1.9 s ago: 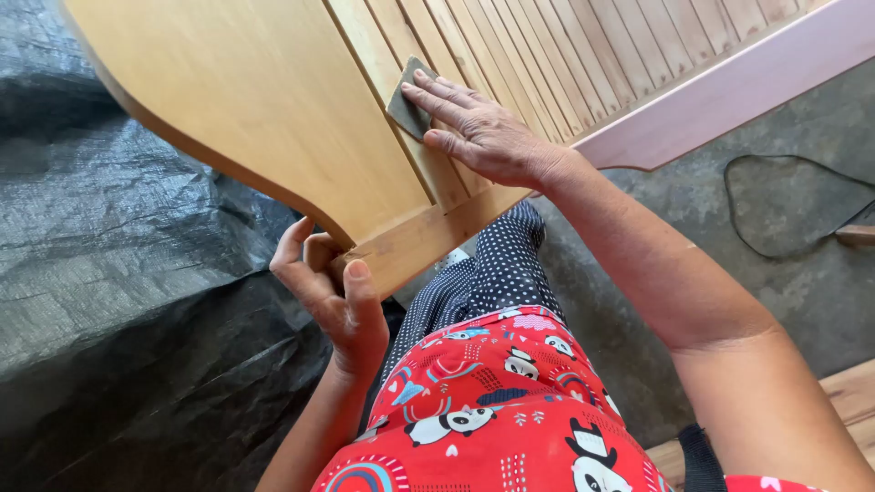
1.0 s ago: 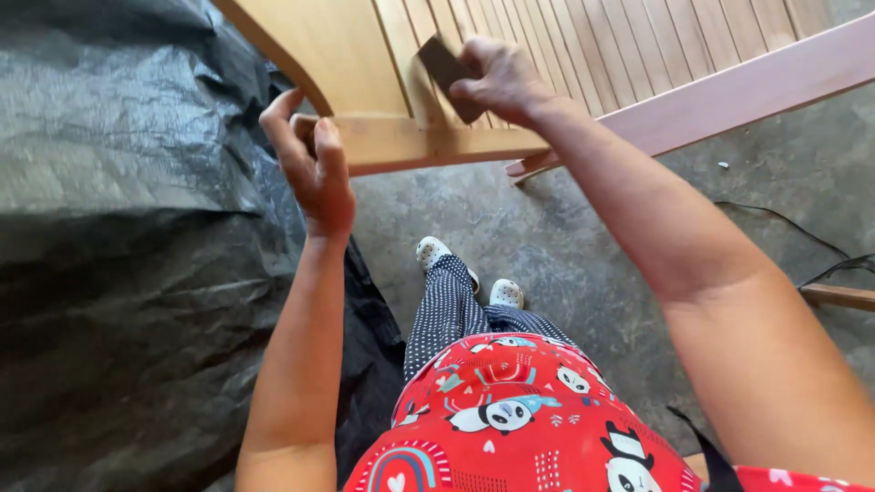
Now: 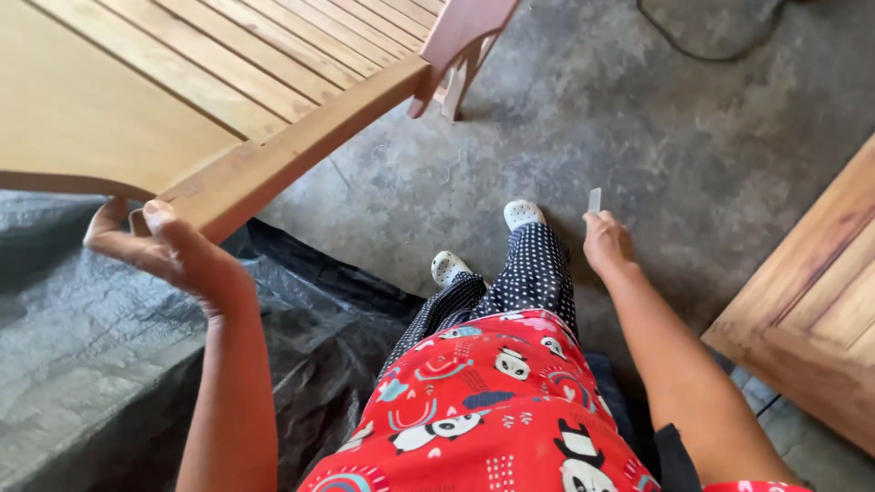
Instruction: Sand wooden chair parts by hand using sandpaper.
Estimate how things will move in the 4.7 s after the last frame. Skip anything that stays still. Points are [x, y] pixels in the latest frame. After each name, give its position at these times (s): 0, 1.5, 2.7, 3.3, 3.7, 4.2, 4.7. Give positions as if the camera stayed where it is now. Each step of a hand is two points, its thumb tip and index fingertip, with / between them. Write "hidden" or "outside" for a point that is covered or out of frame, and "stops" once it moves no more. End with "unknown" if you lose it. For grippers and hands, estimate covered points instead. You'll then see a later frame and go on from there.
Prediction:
folded gray-brown sandpaper: [595, 204] [690, 301] [620, 140] [343, 142] [193, 175] [182, 216] outside
left hand: [156, 211]/[127, 200] [103, 239]/[94, 221] [153, 280]/[132, 272] [195, 291]/[163, 288] [209, 267]/[171, 266] [215, 263]/[180, 262] [191, 260]/[167, 256]
right hand: [593, 223]/[587, 213] [695, 318]/[686, 296] [635, 148]/[627, 121] [357, 121]/[339, 118] [200, 157]/[170, 153] [233, 226]/[153, 191] [28, 146]/outside

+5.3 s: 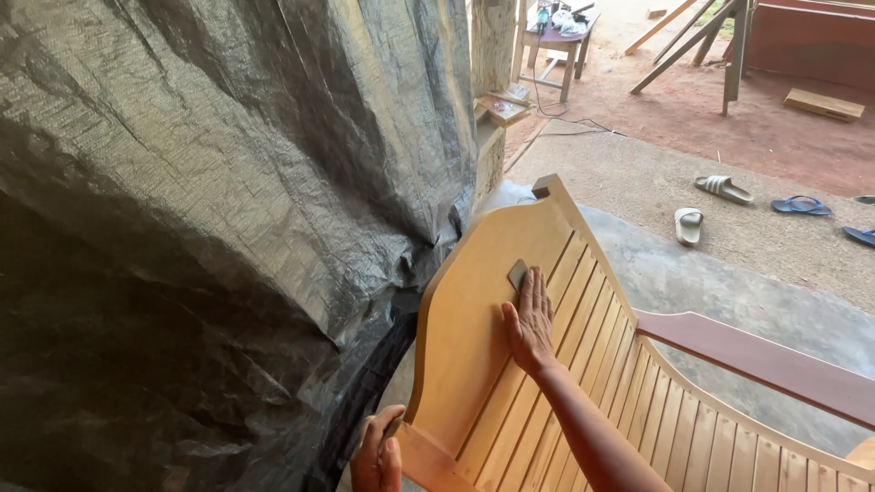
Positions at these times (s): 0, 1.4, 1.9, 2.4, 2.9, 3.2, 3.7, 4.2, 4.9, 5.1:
folded gray-brown sandpaper: [520, 276] [477, 269] [436, 328] [384, 377] [443, 339] [429, 362] [402, 405] [414, 372] [413, 379] [444, 289]
left hand: [389, 439]/[396, 410] [415, 465]/[412, 416] outside/[397, 427] [340, 463]/[371, 416] [339, 401]/[352, 371] [343, 436]/[387, 390] [395, 417]/[412, 395] [406, 373]/[425, 346] [405, 399]/[424, 356] [435, 295]/[449, 262]
right hand: [504, 303]/[532, 271] [458, 300]/[490, 263] [416, 361]/[458, 323] [365, 416]/[414, 369] [419, 367]/[465, 338] [360, 409]/[403, 367] [413, 428]/[417, 409] [358, 449]/[414, 412] [375, 478]/[414, 427] [380, 478]/[411, 430]

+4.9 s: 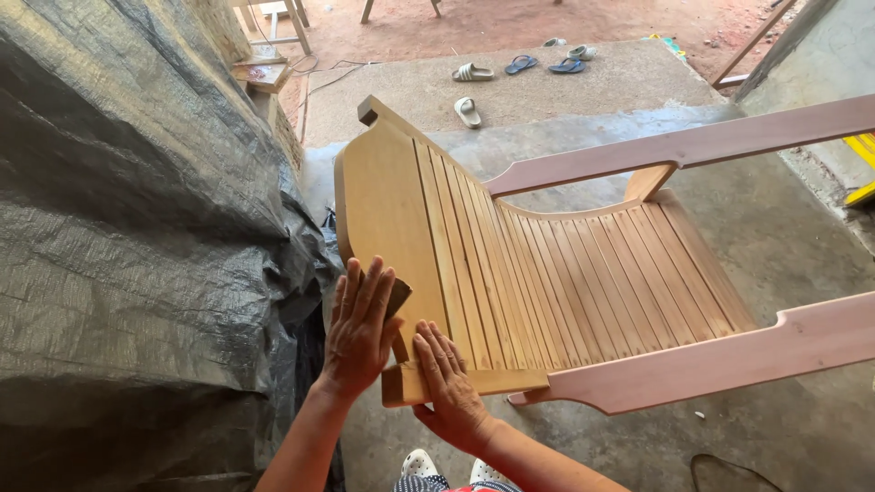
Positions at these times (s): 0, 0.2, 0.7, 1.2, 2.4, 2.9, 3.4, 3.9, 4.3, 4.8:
folded gray-brown sandpaper: [392, 295] [356, 212] [373, 207] [367, 208] [381, 293] [359, 278] [353, 287] [365, 297] [347, 271] [390, 321]
left hand: [398, 316]/[387, 270] [352, 222]/[341, 187] [365, 218]/[366, 189] [356, 218]/[364, 184] [383, 309]/[357, 261] [363, 287]/[354, 298] [356, 290]/[350, 301] [366, 303]/[361, 313] [350, 278]/[345, 291] [388, 331]/[387, 334]
right hand: [418, 400]/[420, 332] [422, 396]/[420, 336] [424, 391]/[427, 341] [419, 385]/[436, 338] stops

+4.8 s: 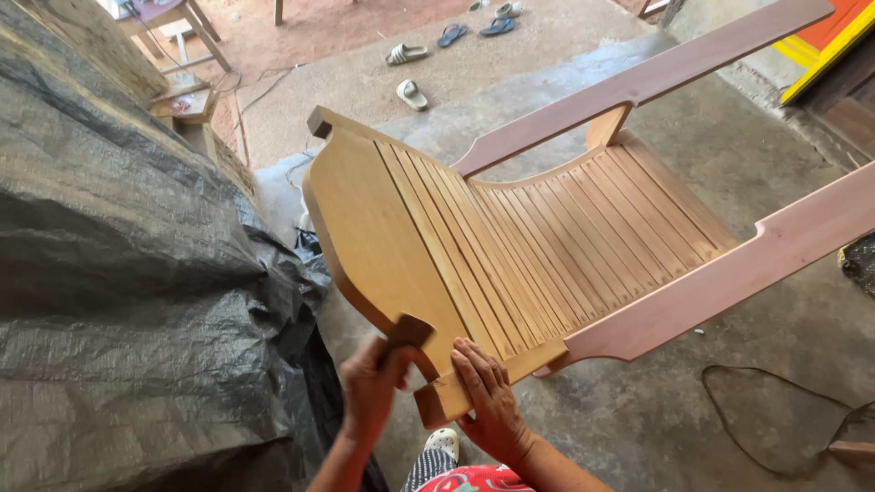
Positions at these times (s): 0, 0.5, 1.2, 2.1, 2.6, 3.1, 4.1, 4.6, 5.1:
folded gray-brown sandpaper: [406, 338] [399, 321] [382, 316] [335, 216] [348, 247] [364, 245] [340, 244] [358, 256] [347, 251]
left hand: [406, 349]/[406, 352] [394, 331]/[394, 341] [386, 325]/[364, 334] [329, 223]/[329, 246] [344, 256]/[345, 273] [363, 252]/[356, 261] [338, 248]/[338, 269] [349, 252]/[355, 273] [348, 259]/[352, 282]
right hand: [456, 401]/[458, 350] [464, 396]/[464, 348] [453, 394]/[462, 350] [455, 387]/[468, 349] [454, 386]/[474, 351] [461, 373]/[470, 355] [448, 377]/[465, 347] [457, 362]/[473, 342] [456, 368]/[472, 343]

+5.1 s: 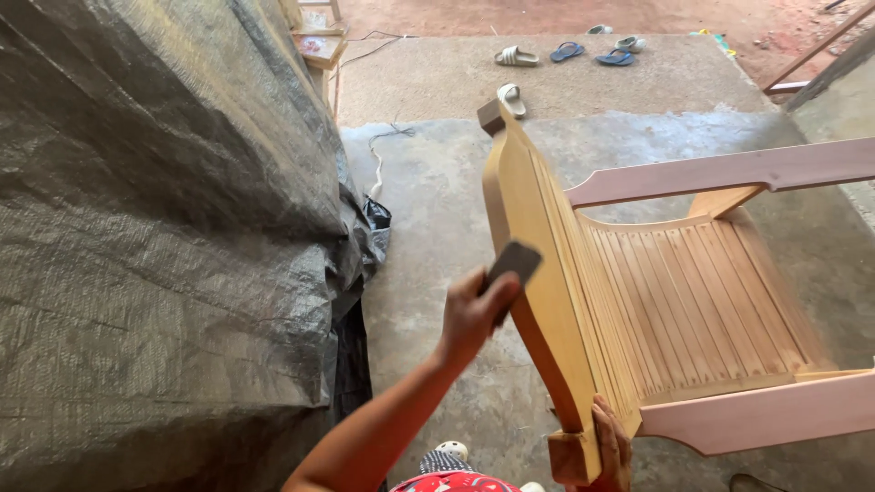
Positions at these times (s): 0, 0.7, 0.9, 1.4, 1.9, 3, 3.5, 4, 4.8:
folded gray-brown sandpaper: [510, 272] [515, 328] [563, 393] [537, 344] [592, 459] [616, 483] [616, 488] [619, 467] [647, 484]
left hand: [512, 282]/[501, 304] [511, 340]/[517, 341] [550, 392]/[544, 377] [529, 357]/[517, 368] outside/[606, 459] outside/[614, 472] outside/[610, 478] outside/[615, 454] outside/[642, 469]
right hand: [570, 424]/[600, 406] [561, 452]/[598, 401] [567, 454]/[604, 405] [583, 451]/[612, 397] [585, 442]/[619, 397] [597, 443]/[623, 394] [598, 441]/[630, 392] [607, 433]/[630, 387] [599, 436]/[631, 393]

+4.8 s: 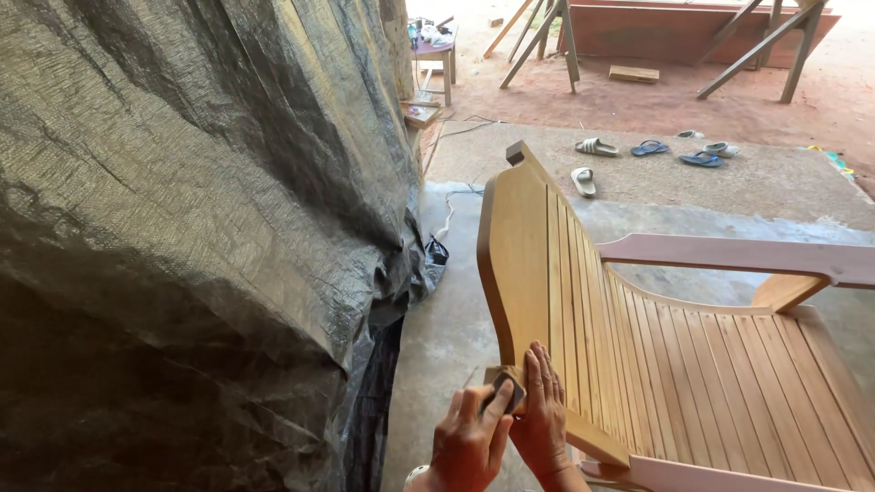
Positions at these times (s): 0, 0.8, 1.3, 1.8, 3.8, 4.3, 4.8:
folded gray-brown sandpaper: [506, 392] [496, 393] [496, 330] [488, 285] [495, 177] [484, 179] [478, 256]
left hand: [507, 414]/[505, 380] [496, 408]/[492, 377] [494, 353]/[504, 329] [484, 293]/[493, 279] [490, 176]/[500, 172] [481, 193]/[485, 176] [477, 261]/[479, 261]

